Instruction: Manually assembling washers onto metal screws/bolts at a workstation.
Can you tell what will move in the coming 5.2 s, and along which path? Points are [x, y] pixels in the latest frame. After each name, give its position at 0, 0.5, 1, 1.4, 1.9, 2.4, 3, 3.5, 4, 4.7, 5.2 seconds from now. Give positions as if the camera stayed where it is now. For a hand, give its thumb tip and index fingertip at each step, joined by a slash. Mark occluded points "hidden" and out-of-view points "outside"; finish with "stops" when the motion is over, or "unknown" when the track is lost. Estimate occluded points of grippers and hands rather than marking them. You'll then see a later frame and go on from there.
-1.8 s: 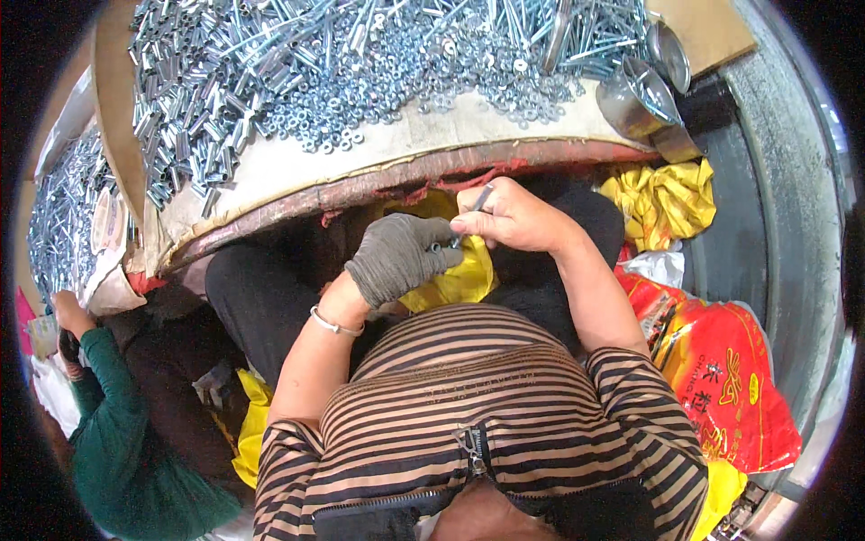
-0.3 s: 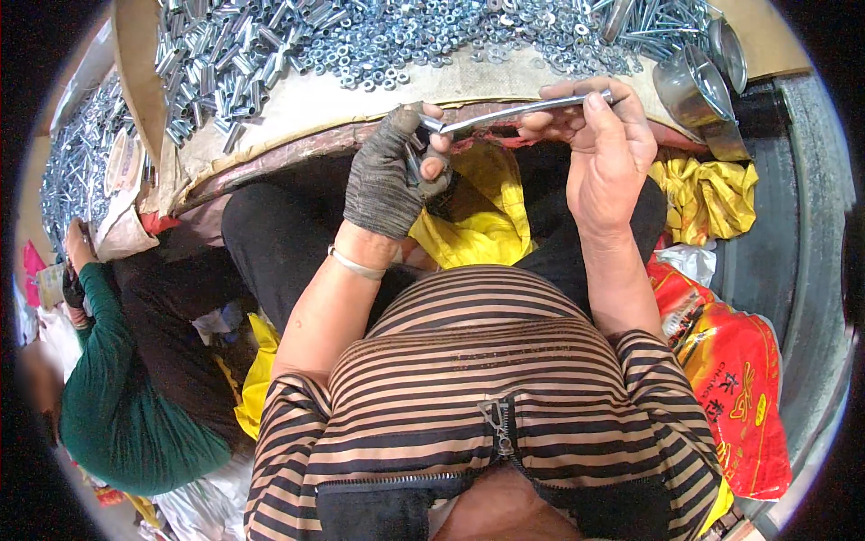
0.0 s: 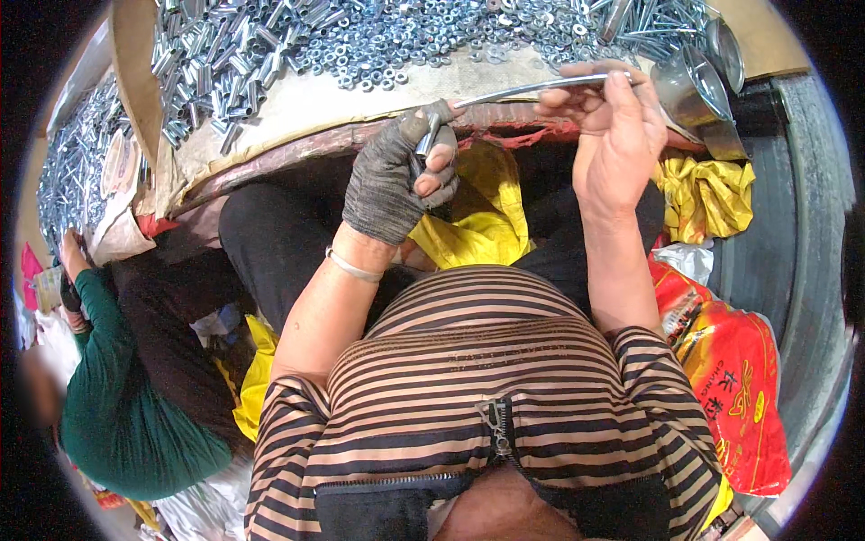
long steel bolt: [530, 87] [467, 98] [423, 119] [433, 97] [437, 103] [452, 108] [498, 151] [498, 150] [497, 136] [495, 133] [514, 137]
handful of metal sleeves: [415, 165] [388, 146] hidden hidden hidden hidden hidden hidden hidden hidden hidden
short metal sleeve: [428, 137] [406, 108] [454, 168] [452, 160] [452, 162] hidden hidden hidden hidden hidden hidden
flat steel washer: hidden hidden hidden hidden hidden hidden [546, 125] [551, 125] [478, 160] [478, 159] [486, 153]
small hex nut: hidden hidden hidden hidden hidden hidden hidden hidden hidden [524, 80] [493, 150]
left hand: [414, 115]/[455, 112] [381, 103]/[408, 96] [450, 129]/[457, 154] [470, 138]/[463, 155] [474, 141]/[465, 154] [468, 160]/[458, 169] [460, 183]/[464, 163] [456, 182]/[459, 163] [479, 181]/[470, 170] [484, 180]/[475, 178] [487, 172]/[481, 155]
right hand: [625, 78]/[603, 70] [550, 96]/[525, 97] [516, 95]/[511, 104] [568, 63]/[565, 59] [538, 81]/[547, 72] [539, 87]/[550, 77] [553, 125]/[544, 123] [562, 120]/[544, 118] [555, 80]/[543, 70] [533, 81]/[522, 70] [520, 139]/[500, 109]

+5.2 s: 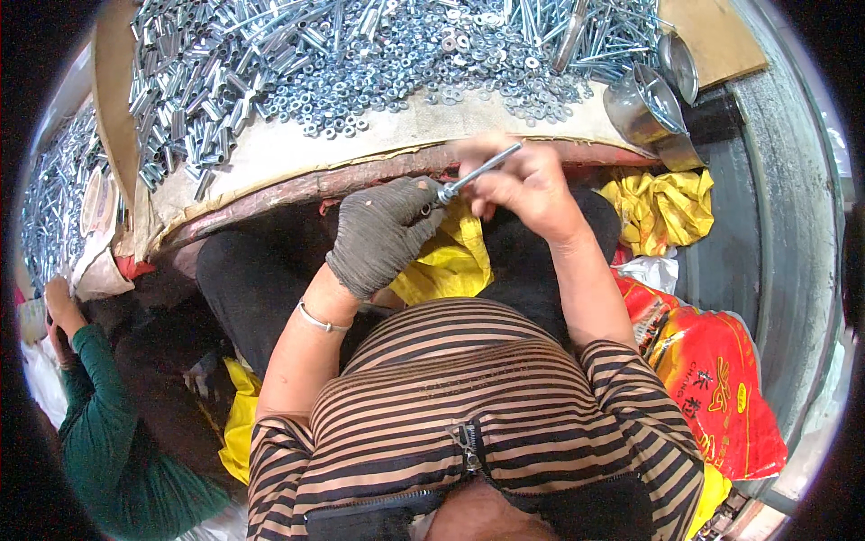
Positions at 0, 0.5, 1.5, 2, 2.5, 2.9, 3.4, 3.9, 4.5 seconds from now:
long steel bolt: [469, 177] [341, 96] [454, 168] [468, 167] hidden hidden hidden hidden hidden
long steel bolt: hidden hidden hidden hidden hidden hidden hidden [341, 91] [475, 110]
handful of metal sleeves: hidden hidden hidden hidden [419, 203] [393, 198] [356, 191] [358, 186] [365, 193]
flat steel washer: [443, 195] [342, 143] [425, 189] hidden hidden hidden hidden hidden hidden
small hex nut: [450, 191] [342, 134] [431, 184] hidden hidden hidden hidden hidden hidden
left hand: [445, 213]/[439, 197] [371, 154]/[361, 167] [434, 204]/[421, 202] [438, 195]/[421, 192] [439, 207]/[424, 204] [388, 156]/[393, 165] [342, 144]/[360, 134] [348, 144]/[367, 138] [354, 151]/[382, 134]
right hand: [473, 181]/[454, 152] [465, 165]/[407, 149] [444, 148]/[438, 163] [452, 163]/[468, 186] [450, 158]/[459, 160] [389, 32]/[371, 21] [358, 143]/[355, 132] [359, 76]/[351, 73] [459, 129]/[463, 115]

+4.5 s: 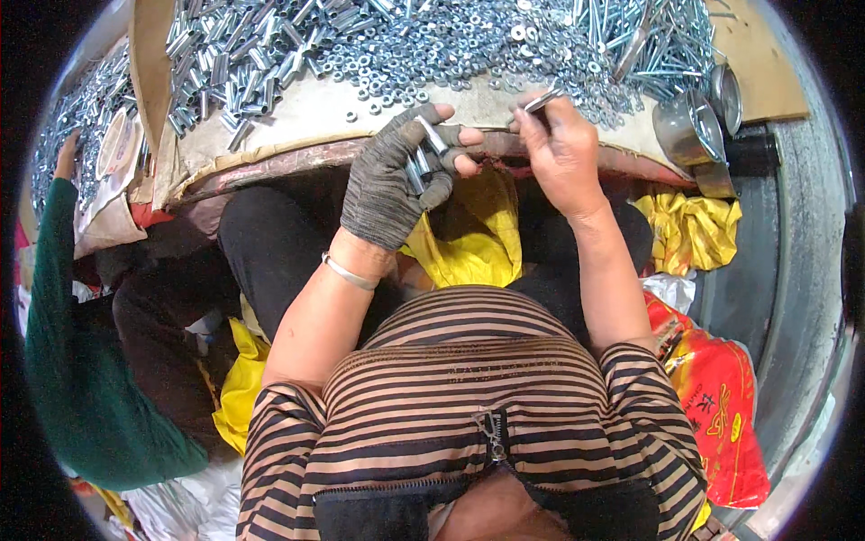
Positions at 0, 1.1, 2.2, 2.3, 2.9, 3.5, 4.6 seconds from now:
long steel bolt: [539, 104] [535, 148] [456, 156] [457, 155] [456, 147] [474, 150] [487, 137]
handful of metal sleeves: [419, 168] hidden [452, 214] [453, 212] [456, 212] hidden hidden
short metal sleeve: [431, 135] [458, 181] [473, 202] [474, 202] [470, 197] hidden hidden
left hand: [415, 123]/[444, 112] [456, 152]/[482, 157] [467, 157]/[476, 174] [470, 159]/[477, 175] [478, 158]/[476, 198] [483, 179]/[473, 189] [489, 190]/[481, 193]
right hand: [520, 120]/[527, 107] [545, 144]/[523, 140] [577, 112]/[574, 103] [579, 111]/[575, 100] [546, 107]/[552, 105] [523, 91]/[529, 84] [515, 87]/[508, 83]

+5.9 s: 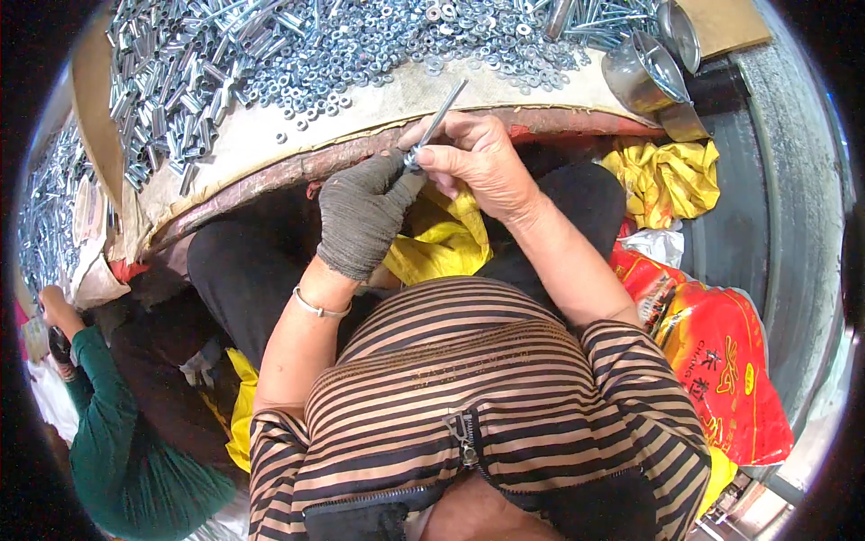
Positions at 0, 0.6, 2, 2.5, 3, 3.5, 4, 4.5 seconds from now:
long steel bolt: [431, 130] [403, 105] hidden hidden hidden hidden hidden hidden
handful of metal sleeves: hidden hidden hidden hidden hidden hidden [393, 163] [373, 193]
flat steel washer: [411, 162] [388, 147] hidden hidden hidden hidden hidden hidden
small hex nut: [415, 154] [391, 137] hidden hidden hidden hidden hidden hidden
left hand: [423, 177]/[412, 165] [399, 157]/[388, 157] [443, 234]/[440, 224] [439, 222]/[433, 208] [440, 201]/[442, 186] [430, 176]/[439, 173] [412, 163]/[419, 157] [375, 142]/[404, 133]
right hand: [419, 155]/[407, 145] [457, 108]/[403, 117] [310, 126]/[298, 117] [323, 96]/[321, 80] [458, 38]/[457, 29] [655, 42]/[660, 42] outside outside/[578, 3]

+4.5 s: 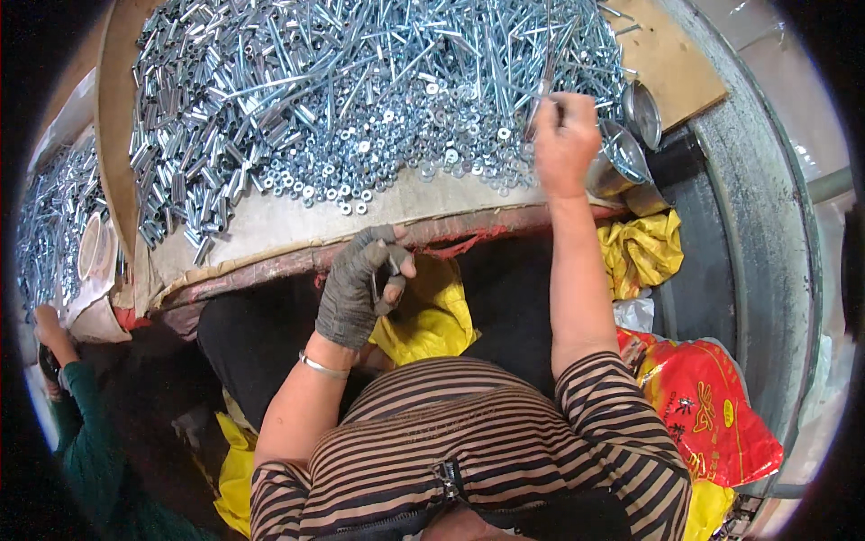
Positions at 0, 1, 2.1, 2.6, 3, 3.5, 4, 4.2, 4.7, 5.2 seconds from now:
long steel bolt: [557, 111] [439, 261] [409, 244] [392, 236] [415, 237] [435, 250] [387, 198] [365, 195] [420, 240] [432, 234]
short metal sleeve: [391, 261] [375, 267] [424, 294] [410, 284] hidden hidden hidden hidden hidden hidden
flat steel washer: hidden hidden [457, 188] [458, 186] [463, 198] [470, 219] [388, 229] [372, 227] [405, 260] [404, 253]
small hex nut: hidden hidden hidden hidden hidden hidden hidden hidden [448, 196] [413, 249]
left hand: [380, 242]/[403, 233] [372, 243]/[407, 239] [433, 268]/[431, 282] [419, 257]/[418, 277] [428, 273]/[417, 279] [422, 280]/[411, 264] [402, 251]/[393, 252] [393, 246]/[385, 251] [415, 279]/[402, 274] [415, 271]/[403, 264]
right hand: [547, 104]/[552, 107] [467, 274]/[465, 269] [462, 160]/[457, 156] [459, 175]/[460, 170] [453, 197]/[461, 190] [474, 213]/[467, 209] [371, 191]/[387, 181] [370, 197]/[381, 183] [450, 191]/[442, 184] [446, 225]/[438, 224]

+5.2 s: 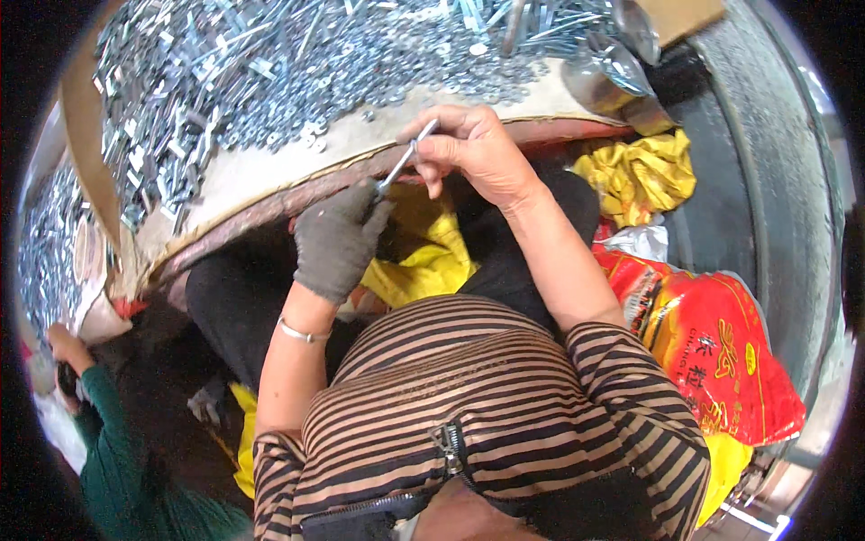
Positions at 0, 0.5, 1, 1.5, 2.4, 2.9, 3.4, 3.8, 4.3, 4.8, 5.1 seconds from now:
long steel bolt: [401, 162] [273, 125] [402, 162] [434, 180] hidden hidden hidden hidden hidden hidden hidden
long steel bolt: hidden hidden hidden hidden hidden [449, 1] [385, 159] [399, 182] [335, 189] [373, 171] [358, 165]
short metal sleeve: hidden hidden hidden hidden hidden hidden [317, 169] [334, 200] [366, 215] [395, 229] [381, 219]
flat steel washer: [380, 189] [286, 162] [386, 190] hidden hidden hidden hidden hidden hidden hidden hidden
small hex nut: [385, 183] [283, 155] [389, 184] hidden hidden hidden hidden hidden hidden hidden hidden
left hand: [390, 205]/[378, 200] [324, 171]/[318, 179] [395, 201]/[382, 204] [425, 225]/[414, 216] [382, 192]/[381, 195] [330, 172]/[342, 156] [294, 171]/[314, 147] [328, 175]/[362, 173] [324, 179]/[338, 182] [403, 200]/[404, 212] [393, 190]/[394, 208]
right hand: [412, 149]/[403, 150] [389, 178]/[339, 166] [397, 131]/[392, 151] [418, 178]/[444, 195] [371, 13]/[362, 9] [423, 19]/[427, 14] [401, 172]/[405, 166] [424, 188]/[425, 181] [338, 171]/[347, 132] [438, 90]/[432, 82] [442, 84]/[438, 76]

